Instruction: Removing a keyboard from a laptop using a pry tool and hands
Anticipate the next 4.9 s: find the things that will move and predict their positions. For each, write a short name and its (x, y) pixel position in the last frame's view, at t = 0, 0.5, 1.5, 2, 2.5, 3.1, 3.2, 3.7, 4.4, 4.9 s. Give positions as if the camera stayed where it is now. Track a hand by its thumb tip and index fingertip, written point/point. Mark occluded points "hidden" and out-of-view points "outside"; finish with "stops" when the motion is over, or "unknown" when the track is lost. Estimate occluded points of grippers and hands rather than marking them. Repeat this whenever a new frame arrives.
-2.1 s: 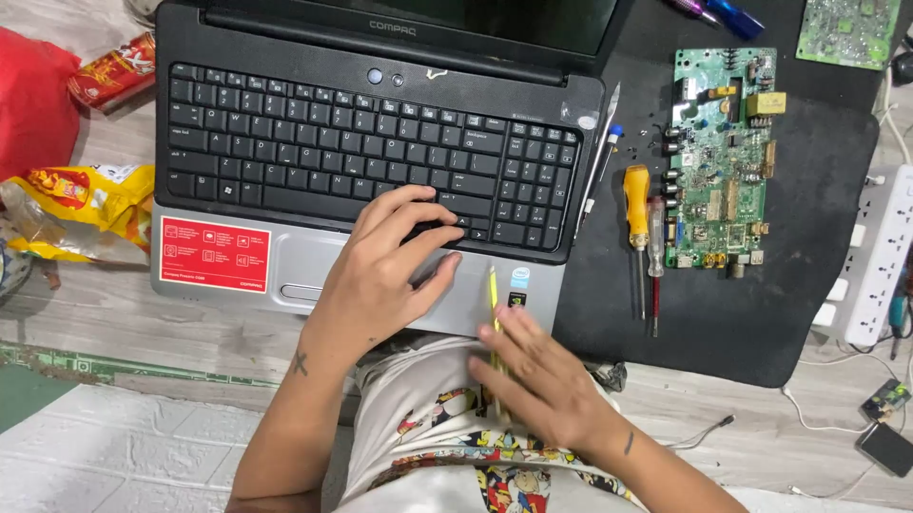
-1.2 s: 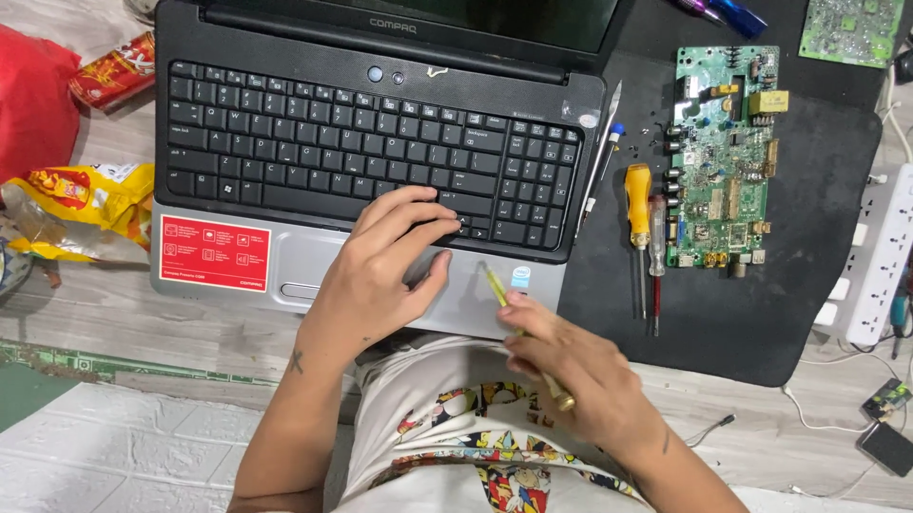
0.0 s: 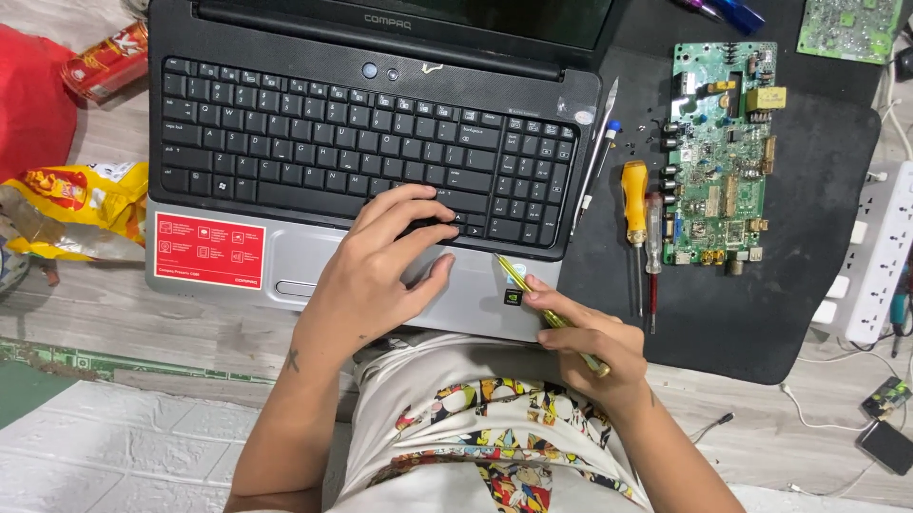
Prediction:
translucent yellow-green screwdriver: (552, 316) (518, 324) (567, 299) (556, 296) (521, 309) (487, 317) (488, 317) (488, 316) (494, 325) (714, 262)
left hand: (450, 250)/(454, 235) (450, 251)/(452, 232) (559, 148)/(556, 81) (561, 131)/(539, 80) (568, 127)/(542, 82) (573, 119)/(537, 84) (573, 120)/(540, 81) (574, 116)/(540, 80) (569, 126)/(544, 73) (463, 117)/(451, 61)
right hand: (560, 324)/(547, 342) (512, 351)/(499, 346) (547, 300)/(537, 280) (546, 301)/(533, 293) (499, 303)/(516, 296) (483, 311)/(499, 267) (482, 312)/(499, 268) (483, 311)/(498, 268) (489, 315)/(496, 278) (710, 249)/(647, 237)

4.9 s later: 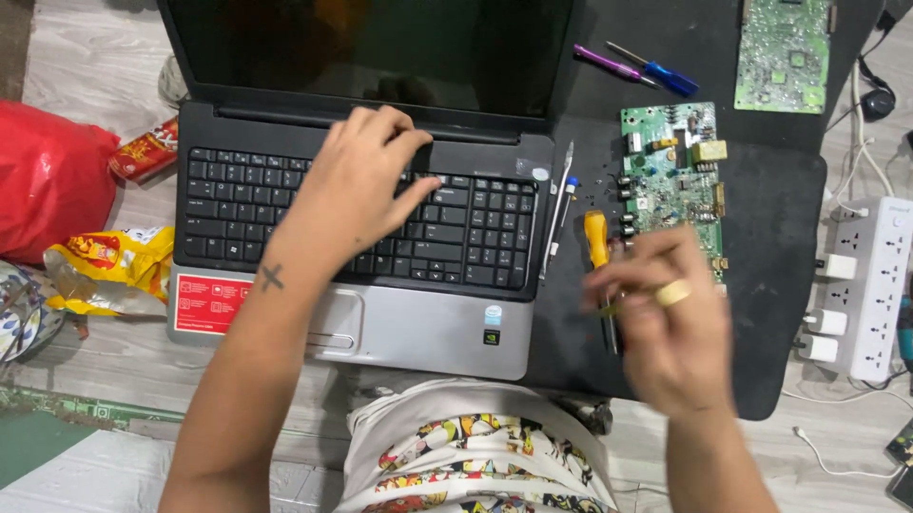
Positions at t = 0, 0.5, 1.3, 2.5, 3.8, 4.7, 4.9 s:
translucent yellow-green screwdriver: (645, 301) (610, 133) (479, 128) (468, 118) (453, 126) (442, 125) (446, 140)
left hand: (435, 182)/(422, 138) (453, 185)/(442, 136) (503, 179)/(487, 144) (495, 181)/(487, 154) (469, 175)/(476, 155) (467, 171)/(476, 159) (464, 163)/(474, 171)
right hand: (635, 290)/(592, 280) (592, 137)/(602, 116) (509, 102)/(477, 100) (491, 101)/(453, 86) (483, 108)/(440, 90) (461, 111)/(425, 95) (474, 136)/(430, 106)

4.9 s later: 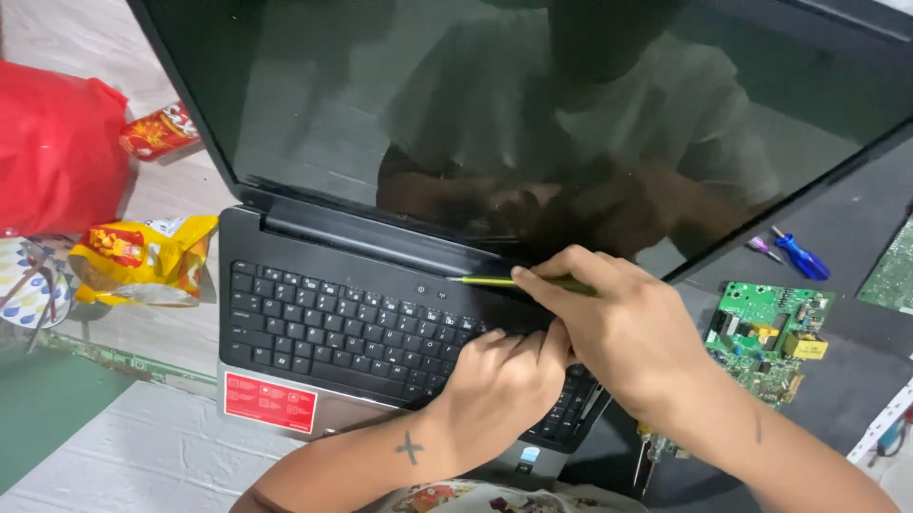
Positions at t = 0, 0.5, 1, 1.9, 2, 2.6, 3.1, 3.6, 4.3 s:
translucent yellow-green screwdriver: (525, 282) (690, 331) (651, 326) (685, 424) (692, 415) (730, 386) stops
left hand: (544, 341)/(553, 352) (236, 220)/(224, 217) (222, 175)/(210, 211) (281, 319)/(212, 270) (274, 319)/(213, 271) (257, 350)/(225, 319) (273, 287)/(223, 243) (340, 346)/(275, 286) (568, 489)/(552, 483)
right hand: (562, 306)/(519, 267) (710, 371)/(712, 345) (601, 339)/(637, 334) (685, 460)/(700, 431) (696, 447)/(713, 427) (608, 495)/(679, 434) (596, 415)/(632, 380) (614, 432)/(634, 380) (656, 510)/(636, 424)

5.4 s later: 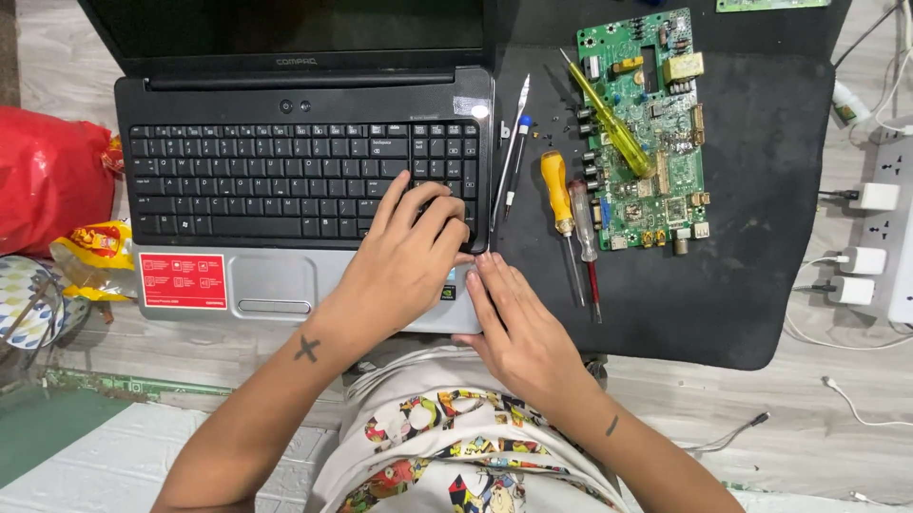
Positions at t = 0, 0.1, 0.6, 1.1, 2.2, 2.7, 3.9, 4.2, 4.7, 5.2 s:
left hand: (470, 251)/(454, 237) (474, 250)/(457, 238) (476, 248)/(453, 239) (473, 255)/(451, 236) (121, 118)/(113, 112) (120, 105)/(121, 101) (272, 97)/(268, 93) (269, 102)/(267, 97) (290, 140)/(271, 91) (343, 154)/(268, 98)
right hand: (455, 328)/(465, 274) (455, 327)/(465, 275) (454, 327)/(463, 276) (454, 330)/(460, 277) (443, 111)/(485, 67) (444, 106)/(476, 62) (434, 119)/(489, 79) (433, 121)/(486, 79) (419, 132)/(470, 69) (407, 84)/(464, 100)

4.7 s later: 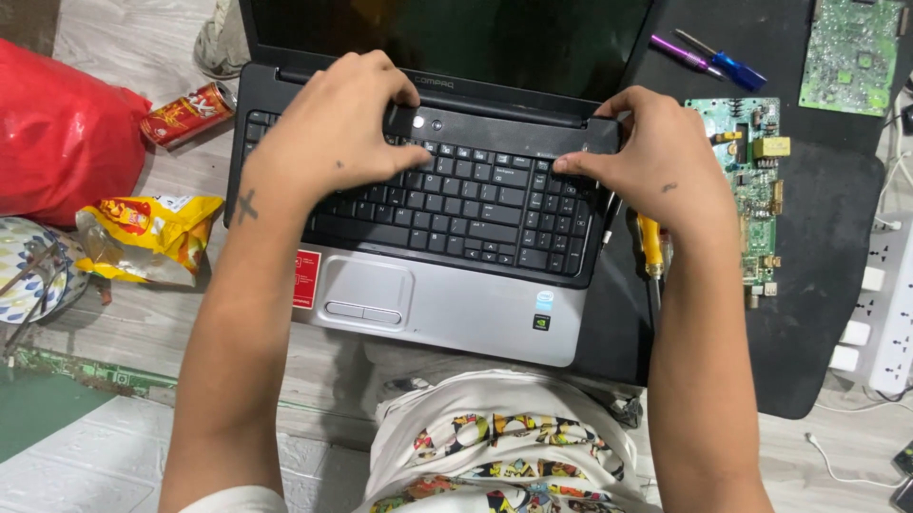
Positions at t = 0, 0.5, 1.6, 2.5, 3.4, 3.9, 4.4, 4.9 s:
left hand: (426, 155)/(412, 106) (465, 175)/(409, 112) (485, 170)/(435, 95) (481, 171)/(465, 112) outside unknown
right hand: (551, 167)/(601, 119) (553, 123)/(592, 146) (567, 141)/(583, 152) (575, 144)/(631, 140) (535, 322)/(558, 272) (490, 364)/(483, 307) (488, 356)/(480, 307) (519, 344)/(493, 322)

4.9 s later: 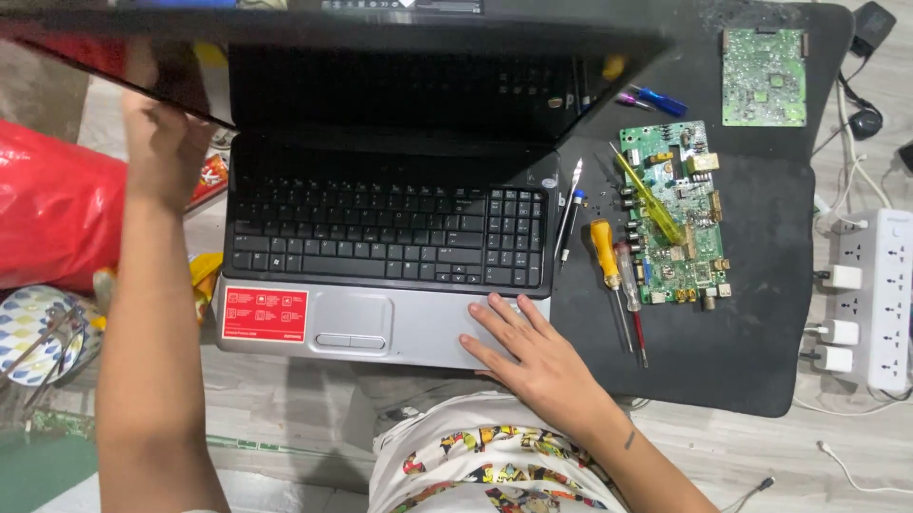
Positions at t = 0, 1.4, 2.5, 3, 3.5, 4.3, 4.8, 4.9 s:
black and silver Compaq laptop: (388, 192) (281, 227) (347, 216) (317, 230) (328, 239) stops
silver metal pry tool: (568, 211) (568, 211) (568, 211) (568, 211) (568, 211) (568, 211) (517, 344) (509, 355)
left hand: (150, 106)/(186, 48) (103, 429)/(133, 424) (272, 431)/(204, 426) (87, 412)/(19, 468) (194, 385)/(157, 452) (414, 379)/(415, 338) (420, 374)/(421, 333) (421, 375)/(422, 334)
right hand: (491, 357)/(462, 336) (504, 120)/(464, 128) (470, 258)/(463, 184) (436, 316)/(447, 230) (487, 318)/(482, 271) (584, 264)/(556, 249) (546, 351)/(556, 344) (535, 361)/(547, 356)

